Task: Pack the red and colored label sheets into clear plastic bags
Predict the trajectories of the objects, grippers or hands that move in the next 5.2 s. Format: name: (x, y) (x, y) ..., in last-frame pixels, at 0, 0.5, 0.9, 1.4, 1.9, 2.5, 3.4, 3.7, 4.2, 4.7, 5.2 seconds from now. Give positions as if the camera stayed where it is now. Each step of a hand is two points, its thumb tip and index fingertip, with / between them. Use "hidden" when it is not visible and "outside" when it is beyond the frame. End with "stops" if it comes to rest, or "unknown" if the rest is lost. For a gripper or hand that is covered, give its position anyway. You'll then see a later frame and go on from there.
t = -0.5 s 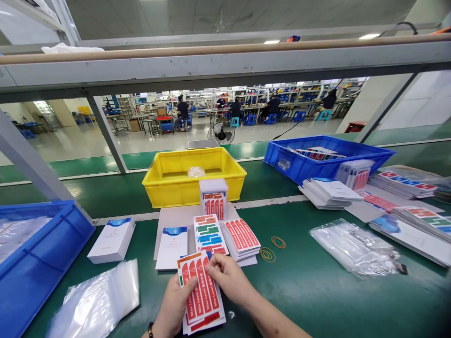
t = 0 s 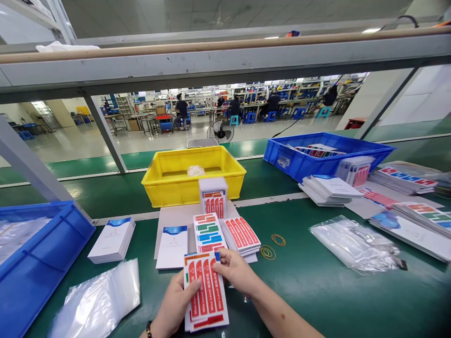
clear plastic bag: (233, 319) (211, 312) (205, 317) (209, 312) (212, 315) (213, 313) (212, 317) (216, 319) stops
multicolored label sheet: (187, 278) (198, 252) (195, 255) (205, 289) (206, 289) (206, 286) hidden hidden hidden hidden hidden
red label sheet: (205, 286) (213, 254) (211, 265) (210, 321) (213, 322) stops
clear plastic bag: hidden hidden hidden hidden hidden hidden hidden (92, 323) (101, 303) (165, 303) (193, 295)
left hand: (201, 278)/(203, 275) (202, 285)/(203, 296) (201, 281)/(201, 290) (201, 278)/(197, 272) (202, 278)/(195, 288) (196, 274)/(191, 282) (200, 282)/(200, 277) (178, 280)/(183, 283) (106, 316)/(95, 331) (165, 295)/(157, 314) (201, 265)/(199, 282)
right hand: (212, 262)/(211, 256) (224, 242)/(224, 239) (218, 252)/(216, 238) (215, 282)/(206, 277) (212, 277)/(212, 281) (214, 274)/(214, 276) (209, 275)/(212, 279) (212, 262)/(216, 271) (212, 265)/(214, 276) (200, 294)/(202, 295) (208, 285)/(195, 268)

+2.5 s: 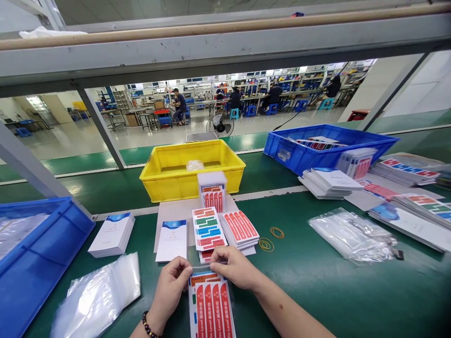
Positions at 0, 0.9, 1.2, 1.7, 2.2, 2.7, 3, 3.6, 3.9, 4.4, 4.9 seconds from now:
clear plastic bag: (211, 304) (210, 308) (214, 313) stops
clear plastic bag: hidden hidden (92, 315) (102, 296) (164, 296) (192, 287) (199, 292) (211, 291) (211, 294) (212, 297) (210, 306)
left hand: (195, 267)/(190, 275) (199, 274)/(198, 270) (177, 273)/(182, 276) (108, 307)/(97, 322) (165, 287)/(157, 305) (199, 258)/(198, 275) (204, 266)/(197, 281) (201, 269)/(189, 282) (192, 259)/(187, 274) (195, 279)/(190, 287) (204, 315)/(202, 323)
right hand: (213, 266)/(213, 269) (208, 267)/(210, 271) (211, 255)/(214, 264) (210, 258)/(213, 269) (198, 286)/(200, 287) (207, 277)/(194, 261) (205, 277)/(210, 282) (207, 264)/(213, 267) (206, 275)/(202, 277) (212, 273)/(221, 276) (180, 263)/(179, 256)

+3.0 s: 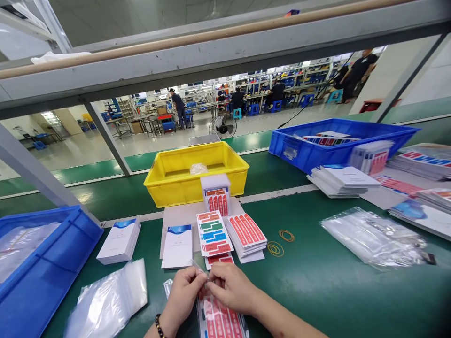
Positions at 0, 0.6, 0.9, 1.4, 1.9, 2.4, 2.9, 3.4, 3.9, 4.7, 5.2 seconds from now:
clear plastic bag: (204, 300) (217, 300) (217, 303) (218, 307) (219, 314) (214, 317) (240, 308) stops
white and blue booklet: (178, 246) (178, 246) (178, 246) (178, 246) (176, 246) (176, 243) (204, 285) (207, 297) (219, 275) stops
multicolored label sheet: (213, 233) (213, 233) (213, 233) (213, 233) (213, 233) (213, 233) (213, 233) (214, 223) (202, 281) (203, 286) (202, 285)
left hand: (209, 273)/(202, 288) (207, 276)/(195, 290) (197, 266)/(193, 281) (201, 286)/(196, 294) (211, 325)/(210, 333) (207, 306)/(212, 314) (193, 275)/(203, 266) (199, 270)/(210, 277) (196, 261)/(206, 265) stops
right hand: (211, 284)/(216, 289) (212, 270)/(219, 274) (212, 282)/(208, 284) (218, 280)/(227, 283) (186, 270)/(184, 263) (190, 251)/(186, 254) (224, 250)/(215, 242) (227, 241)/(220, 239) (234, 242)/(229, 243) (240, 232)/(247, 237) (250, 228)/(257, 226)

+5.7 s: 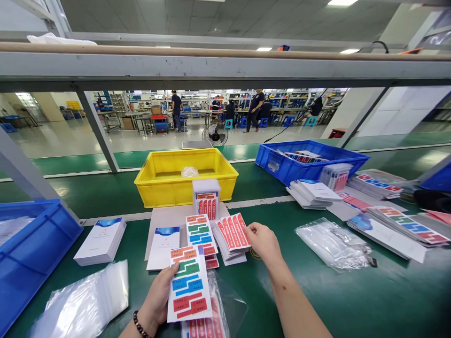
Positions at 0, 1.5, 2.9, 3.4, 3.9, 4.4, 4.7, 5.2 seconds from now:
clear plastic bag: (227, 305) (227, 305) (227, 305) (227, 305) (227, 305) (227, 305) (203, 309) (203, 313)
multicolored label sheet: (188, 283) (189, 283) (187, 278) (187, 303) (198, 312) (193, 314) (193, 232) (202, 230)
red label sheet: (234, 232) (232, 233) (230, 230) (183, 271) (192, 281) (191, 281) (203, 249) (203, 257)
left hand: (183, 262)/(189, 267) (184, 263)/(189, 267) (180, 260)/(187, 262) (174, 256)/(187, 263) (190, 270)/(195, 272) (190, 270)/(197, 270) (193, 284)/(193, 281) (193, 283)/(195, 290)
right hand: (246, 227)/(248, 236) (240, 249)/(235, 244) (238, 237)/(228, 231) (190, 287)/(185, 289) (201, 261)/(198, 253) (200, 261)/(204, 254) (215, 240)/(216, 239) (213, 242)/(216, 243)

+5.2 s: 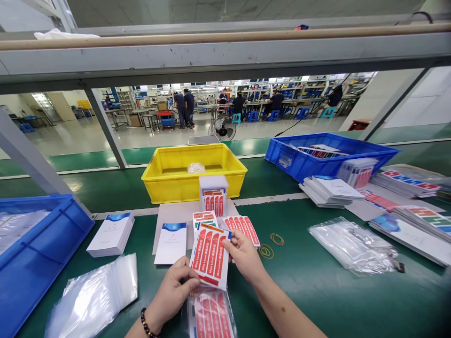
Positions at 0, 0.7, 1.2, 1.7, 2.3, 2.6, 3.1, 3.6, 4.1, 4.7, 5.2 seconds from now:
multicolored label sheet: (209, 226) (203, 282) (204, 281) (201, 280) hidden hidden hidden hidden hidden hidden hidden
red label sheet: (210, 254) (206, 313) (209, 312) (203, 312) (206, 318) stops
clear plastic bag: hidden hidden hidden hidden hidden hidden (90, 306) (100, 295) (165, 309) (176, 295) (193, 300)
left hand: (200, 279)/(201, 286) (197, 271)/(196, 267) (198, 271)/(195, 270) (194, 266)/(189, 275) (200, 275)/(195, 282) (200, 276)/(197, 280) (179, 269)/(184, 274) (103, 312)/(91, 321) (166, 292)/(161, 311) (198, 269)/(193, 282) (199, 276)/(192, 289)
right hand: (220, 240)/(223, 240) (211, 274)/(204, 271) (209, 268)/(212, 272) (211, 268)/(212, 272) (204, 276)/(204, 280) (204, 275)/(204, 280) (210, 255)/(209, 261) (209, 261)/(208, 268) (194, 291)/(188, 281) (199, 281)/(196, 280) (203, 265)/(212, 277)

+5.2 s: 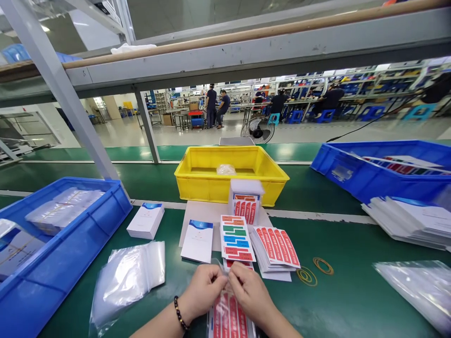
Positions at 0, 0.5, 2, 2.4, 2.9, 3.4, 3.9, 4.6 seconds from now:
clear plastic bag: (224, 300) (225, 292) (226, 319) (214, 321) (250, 323) stops
white and blue booklet: (197, 240) (197, 240) (195, 241) (198, 235) (217, 282) (223, 296) (224, 285) (241, 280)
multicolored label sheet: (235, 238) (235, 238) (235, 238) (235, 238) (235, 238) (238, 236) (233, 243) (222, 282)
left hand: (227, 279)/(218, 290) (216, 261)/(215, 269) (230, 330)/(233, 336) (211, 272)/(230, 294) (213, 271)/(223, 262) (221, 280)/(232, 278) (214, 256)/(229, 264) (220, 264)/(226, 268)
right hand: (231, 269)/(240, 284) (232, 280)/(223, 282) (200, 268)/(195, 246) (217, 247)/(211, 247) (245, 258)/(239, 244) (245, 259)/(239, 248) (255, 260)/(243, 254) (283, 240)/(290, 249)

